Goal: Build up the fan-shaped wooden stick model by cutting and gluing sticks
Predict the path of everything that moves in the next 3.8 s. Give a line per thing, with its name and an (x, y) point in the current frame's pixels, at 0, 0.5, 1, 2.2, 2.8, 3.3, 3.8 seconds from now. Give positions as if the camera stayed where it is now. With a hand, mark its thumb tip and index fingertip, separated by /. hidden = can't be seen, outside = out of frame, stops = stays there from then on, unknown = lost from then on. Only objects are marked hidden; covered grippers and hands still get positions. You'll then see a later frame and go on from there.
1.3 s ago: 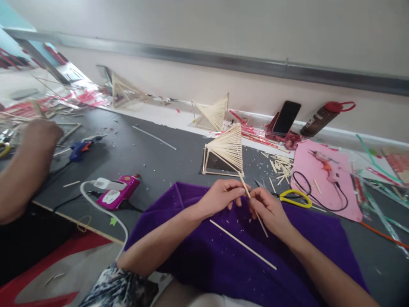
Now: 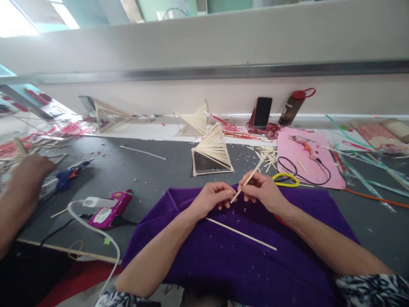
long wooden stick: (249, 179) (263, 183) (268, 186) (254, 173) (246, 177) (244, 177) (241, 177)
left hand: (234, 192)/(235, 194) (227, 185)/(229, 187) (227, 187)/(230, 189) (215, 175)/(217, 184) (216, 174)/(218, 183) (214, 173)/(217, 184) (214, 177)/(218, 187)
right hand: (241, 188)/(242, 186) (242, 185)/(244, 188) (242, 187)/(243, 191) (269, 173)/(268, 171) (263, 181)/(258, 181) (258, 180)/(253, 183) (255, 176)/(248, 176)

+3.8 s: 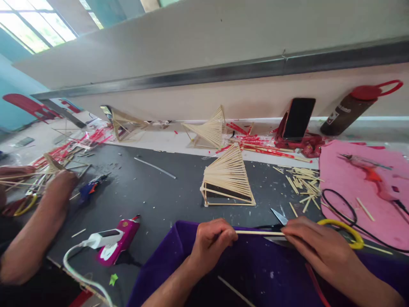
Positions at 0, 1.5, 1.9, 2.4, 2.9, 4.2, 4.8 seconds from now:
long wooden stick: (272, 234) (225, 195) stops
left hand: (232, 230)/(238, 243) (205, 193)/(206, 181) stops
right hand: (294, 238)/(283, 235) (248, 196)/(244, 200) (248, 196)/(245, 199) (244, 197)/(242, 199) (248, 199)/(246, 199) (243, 199)/(240, 199) (244, 197)/(243, 199)

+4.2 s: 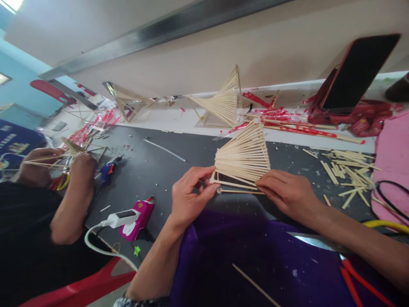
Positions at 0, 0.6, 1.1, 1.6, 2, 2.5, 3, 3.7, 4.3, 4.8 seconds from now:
long wooden stick: (239, 186) (241, 186) (246, 185) (244, 184) (244, 184) (244, 184) (244, 184) (248, 259) outside (252, 291)
left hand: (215, 183)/(216, 169) (216, 183)/(217, 171) (217, 181)/(219, 167) (217, 181)/(219, 167) (217, 181)/(218, 168) (216, 182)/(218, 167) (216, 181)/(218, 167) (220, 213)/(228, 215) (302, 294)/(304, 286) (288, 274)/(282, 270)
right hand: (262, 190)/(259, 189) (265, 188)/(262, 188) (284, 193)/(284, 190) (280, 190)/(279, 190) (279, 187)/(279, 188) (280, 187)/(279, 189) (280, 187)/(278, 189) (316, 247)/(309, 246) (318, 304)/(313, 291) (349, 278)/(341, 262)

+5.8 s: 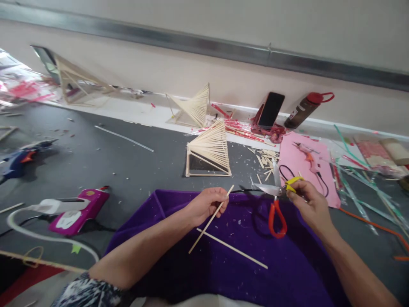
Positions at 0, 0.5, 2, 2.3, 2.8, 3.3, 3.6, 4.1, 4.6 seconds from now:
long wooden stick: (211, 220) (205, 203) (235, 172) (240, 171) (240, 174) (245, 178) (246, 179) (248, 181) (247, 182)
red and yellow handled scissors: (280, 192) (269, 192) (261, 194) (258, 194) stops
left hand: (228, 198)/(225, 200) (219, 185)/(215, 189) (244, 171)/(238, 172) (245, 173)/(239, 173) (245, 175)/(238, 173) (248, 182)/(241, 179) (249, 182)/(243, 181) (249, 188)/(243, 182) (249, 187)/(244, 184)
right hand: (290, 192)/(290, 188) (281, 224)/(257, 186) (264, 213)/(267, 202) (262, 216)/(264, 203) (258, 211)/(265, 200) (256, 214)/(263, 200) (256, 208)/(264, 203) (259, 206)/(263, 204) (260, 205)/(266, 203)

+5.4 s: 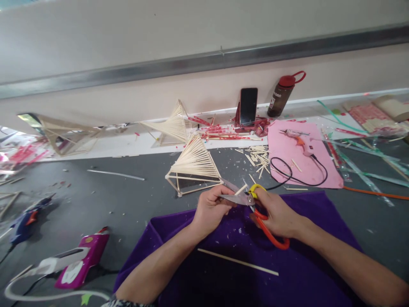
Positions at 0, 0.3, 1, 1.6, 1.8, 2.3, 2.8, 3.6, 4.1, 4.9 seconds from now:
left hand: (234, 205)/(234, 202) (235, 204)/(235, 202) (236, 202)/(237, 205) (238, 204)/(236, 201) (235, 204)/(235, 201) (237, 202)/(238, 205) (238, 204)/(236, 203) (238, 202)/(241, 209) (237, 204)/(238, 206) (243, 203)/(239, 205)
right hand: (253, 215)/(258, 208) (256, 216)/(258, 208) (253, 219)/(260, 207) (256, 216)/(260, 208) (253, 216)/(260, 206) (253, 220)/(260, 208) (257, 217)/(259, 208) (255, 217)/(260, 209) (258, 217)/(260, 207) (253, 225)/(258, 207)

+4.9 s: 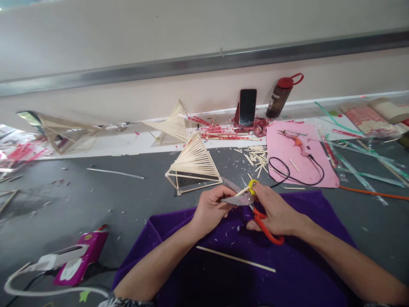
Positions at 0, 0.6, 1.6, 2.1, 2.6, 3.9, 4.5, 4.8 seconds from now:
long wooden stick: (236, 196) (237, 196) (236, 194) (236, 194) (237, 195) (236, 203) (225, 192) (221, 200)
red and yellow handled scissors: (250, 199) (252, 201) (251, 198) (251, 200) (252, 198) (259, 201) (274, 213) (265, 217)
left hand: (241, 200)/(237, 203) (239, 200)/(237, 204) (234, 202)/(238, 203) (235, 201)/(237, 205) (237, 200)/(237, 207) (241, 207)/(242, 211) (231, 193)/(235, 193) (233, 199)/(238, 200)
right hand: (251, 222)/(256, 205) (255, 217)/(258, 208) (251, 219)/(258, 207) (254, 215)/(257, 207) (253, 218)/(258, 205) (260, 217)/(259, 203) (295, 222)/(278, 202) (253, 197)/(246, 183)

